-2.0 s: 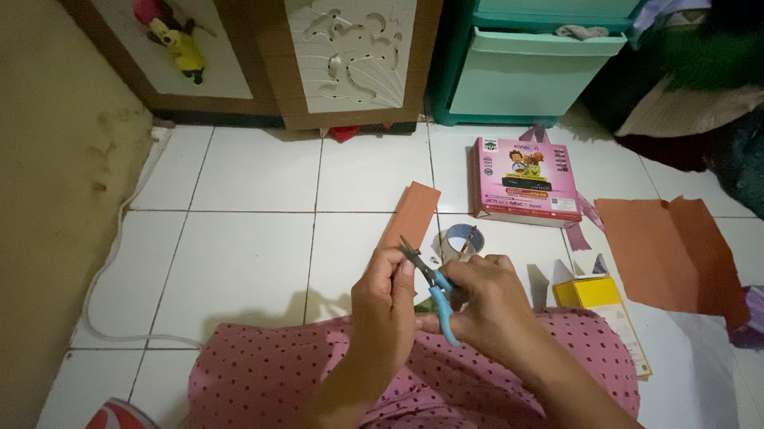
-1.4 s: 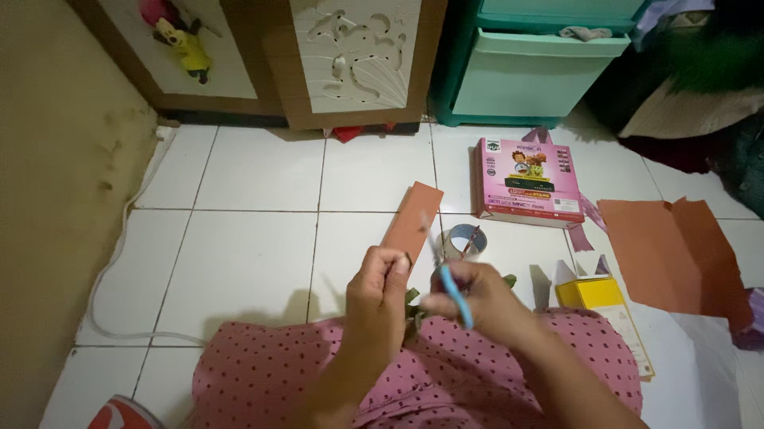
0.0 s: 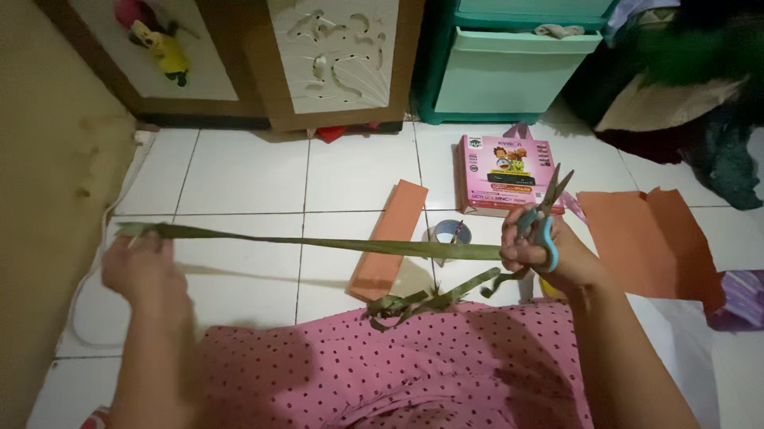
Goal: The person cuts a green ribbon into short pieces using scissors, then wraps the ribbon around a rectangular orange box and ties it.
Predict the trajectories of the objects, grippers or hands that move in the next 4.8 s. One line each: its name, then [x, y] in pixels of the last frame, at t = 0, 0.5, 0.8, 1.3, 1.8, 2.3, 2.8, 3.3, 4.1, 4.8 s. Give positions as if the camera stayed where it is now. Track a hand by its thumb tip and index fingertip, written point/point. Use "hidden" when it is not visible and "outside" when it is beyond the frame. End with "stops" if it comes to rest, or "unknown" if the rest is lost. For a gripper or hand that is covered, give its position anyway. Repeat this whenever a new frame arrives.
blue-handled scissors: [542, 219] [458, 239] [465, 242] [472, 260] [473, 253] [473, 281] [439, 290] [435, 285] stops
narrow green ribbon: [346, 244] [392, 278] [414, 274] [414, 288] [323, 307] [392, 260] [391, 263] [388, 265] stops
left hand: [137, 238]/[130, 229] [348, 252]/[343, 247] [406, 251]/[403, 245] [404, 275]/[388, 261] [432, 273]/[434, 278] [410, 256]/[412, 261] [409, 258]/[412, 261] [401, 262]/[405, 261] [398, 262]/[402, 267] [402, 267]/[406, 269]
right hand: [511, 253]/[512, 229] [439, 269]/[435, 236] [441, 277]/[439, 244] [443, 289]/[444, 253] [438, 282]/[443, 241] [445, 317]/[445, 261] [420, 337]/[437, 297] [419, 329]/[438, 287] [416, 328]/[445, 296] [416, 335]/[443, 297]

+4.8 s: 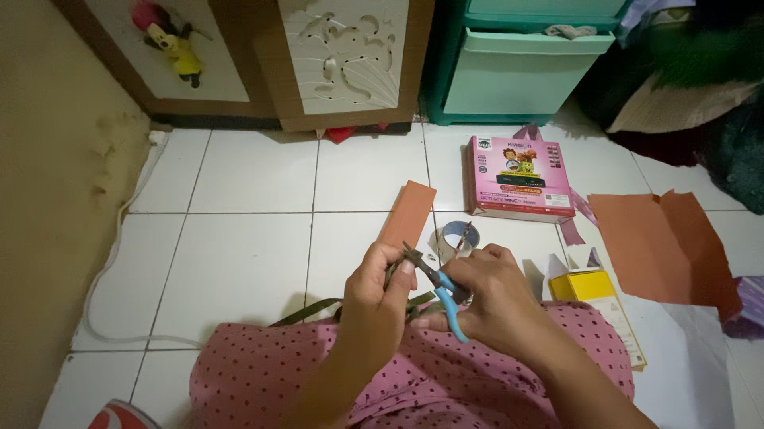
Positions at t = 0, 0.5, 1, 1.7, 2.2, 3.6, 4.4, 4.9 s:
blue-handled scissors: [438, 282] [437, 284] [437, 286] [466, 262] [474, 239] [492, 243] stops
narrow green ribbon: [392, 268] [312, 309] [313, 308] [384, 275] [387, 275] [398, 284] stops
left hand: [407, 265]/[411, 267] [405, 265]/[412, 274] [406, 270]/[408, 283] [402, 262]/[411, 263] [409, 261]/[411, 263] [423, 274]/[420, 269] [418, 274]/[420, 275] [417, 274]/[399, 267]
right hand: [420, 333]/[447, 297] [420, 330]/[445, 297] [419, 336]/[440, 296] [428, 282]/[439, 266] [427, 271]/[439, 241] [441, 267]/[459, 239] [437, 275]/[454, 239] [439, 273]/[457, 237]

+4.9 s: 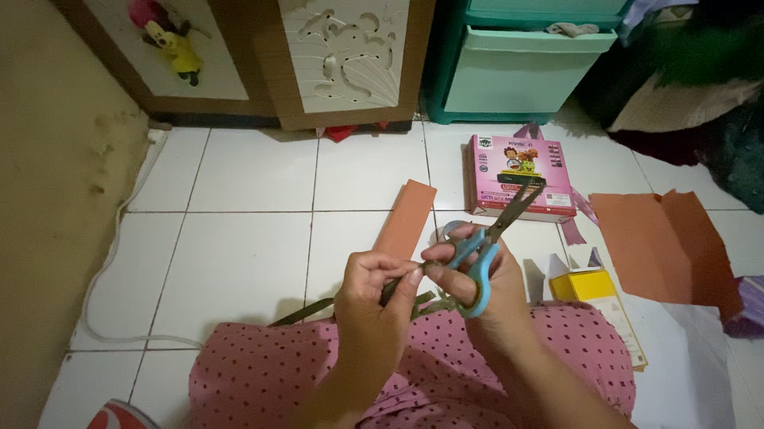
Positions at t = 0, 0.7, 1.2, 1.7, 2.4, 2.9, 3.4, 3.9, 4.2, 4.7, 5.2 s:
blue-handled scissors: [487, 241] [500, 235] [442, 286] [424, 285] [425, 289] [426, 289] [428, 287] [470, 261] [491, 276] [468, 281] [471, 276]
narrow green ribbon: [393, 287] [386, 283] [398, 302] [308, 307] [311, 305] [312, 304] [313, 305] [313, 306] [365, 266] [321, 279] [285, 266]
left hand: [416, 272]/[398, 266] [409, 269]/[414, 274] [394, 255]/[399, 256] [398, 261]/[400, 259] [397, 262]/[401, 265] [400, 268]/[404, 271] [402, 270]/[406, 273] [389, 263]/[399, 255] [367, 277]/[375, 258] [265, 191]/[265, 176] [397, 327]/[396, 328]
right hand: [438, 272]/[456, 235] [451, 266]/[460, 244] [423, 330]/[442, 280] [400, 335]/[423, 287] [402, 337]/[433, 299] [403, 340]/[432, 299] [407, 338]/[433, 300] [452, 281]/[450, 266] [473, 290]/[478, 266] [458, 299]/[462, 283] [454, 289]/[458, 275]

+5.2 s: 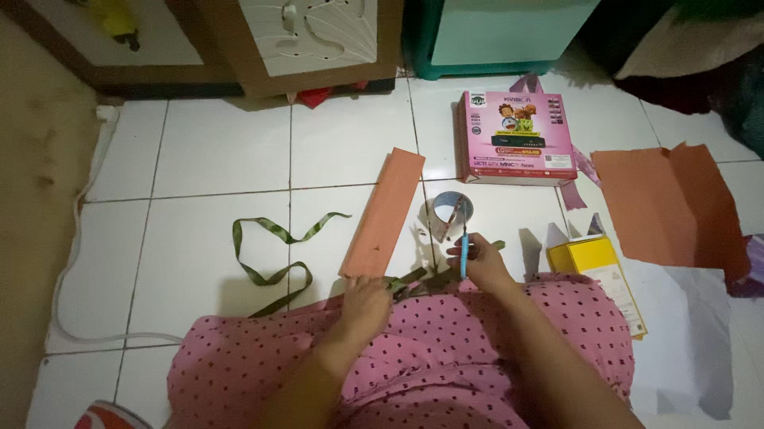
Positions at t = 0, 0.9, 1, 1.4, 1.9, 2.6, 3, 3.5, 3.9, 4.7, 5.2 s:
blue-handled scissors: [464, 245] [546, 197] [565, 191] [500, 185] [529, 307] [478, 223] [421, 265] [480, 224] [474, 247] [503, 234] [499, 239]
wide green ribbon: [414, 282] [405, 230] [405, 232] [399, 246] [388, 290] [361, 319] [379, 311] [401, 282] [408, 312] [421, 279] [421, 293]
left hand: [388, 305]/[387, 304] [291, 231]/[296, 237] [260, 228]/[262, 231] [426, 292]/[450, 300] [305, 193]/[321, 194] [345, 226]/[410, 247] [346, 231]/[408, 249] [398, 267]/[413, 265] [394, 289]/[414, 269] [403, 252]/[412, 254] [422, 268]/[428, 261]
right hand: [447, 261]/[451, 245] [507, 225]/[512, 202] [518, 218]/[525, 197] [451, 212]/[461, 195] [495, 346]/[484, 308] [437, 261]/[440, 233] [396, 278]/[408, 239] [437, 272]/[446, 235] [427, 283]/[439, 246] [445, 268]/[457, 230] [438, 267]/[454, 226]

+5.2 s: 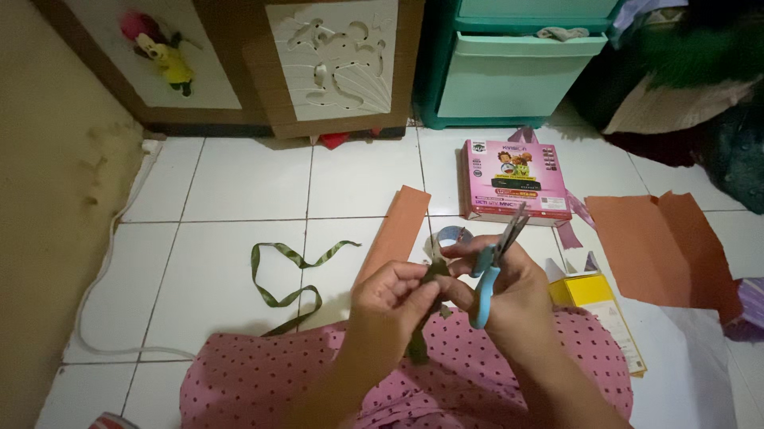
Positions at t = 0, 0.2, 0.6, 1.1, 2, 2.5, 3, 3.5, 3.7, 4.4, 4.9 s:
blue-handled scissors: [494, 261] [496, 261] [488, 269] [475, 277] [483, 271] [471, 306] [473, 305] [478, 305] [483, 308] stops
wide green ribbon: [429, 292] [429, 281] [428, 279] [425, 282] [427, 292] [433, 286] [440, 294] [447, 299] [449, 300] [452, 306] [454, 311]
left hand: [429, 285]/[434, 279] [424, 284]/[426, 284] [428, 284]/[424, 286] [426, 287]/[422, 290] [424, 292]/[428, 289] [427, 278]/[434, 285] [435, 282]/[441, 286] [436, 283]/[440, 290] [437, 284]/[440, 292] [442, 293]/[447, 296] [448, 299]/[450, 304]
right hand: [443, 283]/[456, 250] [441, 287]/[460, 246] [442, 292]/[462, 247] [442, 299]/[457, 255] [443, 295]/[457, 256] [456, 358]/[466, 291] [457, 357]/[473, 296] [464, 350]/[484, 303] [464, 353]/[491, 317] [466, 359]/[487, 314] [465, 361]/[486, 313]

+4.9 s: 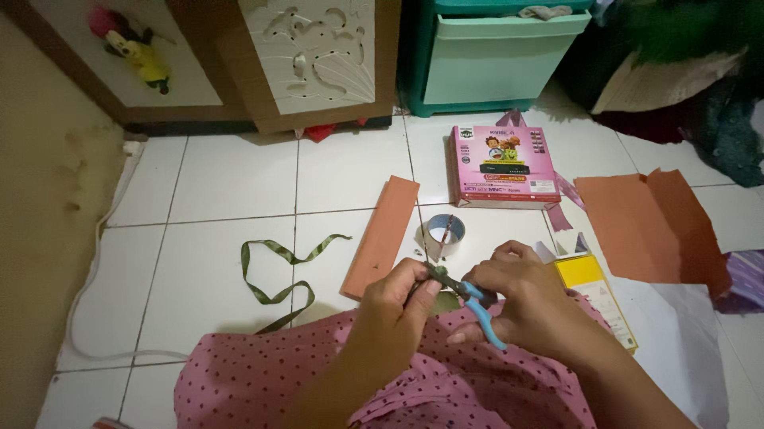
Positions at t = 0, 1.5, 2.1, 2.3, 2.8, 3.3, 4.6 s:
blue-handled scissors: [468, 296] [481, 287] [484, 382] [453, 383] [460, 393] stops
wide green ribbon: [442, 297] [436, 307] [387, 274] [385, 263] [383, 244] [390, 249] [407, 254]
left hand: [435, 285]/[437, 290] [427, 275]/[431, 288] [363, 242]/[375, 247] [358, 245]/[369, 247] [359, 242]/[372, 243] [372, 248]/[381, 252] [398, 259]/[403, 254]
right hand: [454, 345]/[473, 297] [459, 330]/[476, 305] [472, 381]/[460, 373] [445, 377]/[417, 358] [451, 395]/[458, 388] [429, 282]/[414, 277] [421, 269]/[416, 258]

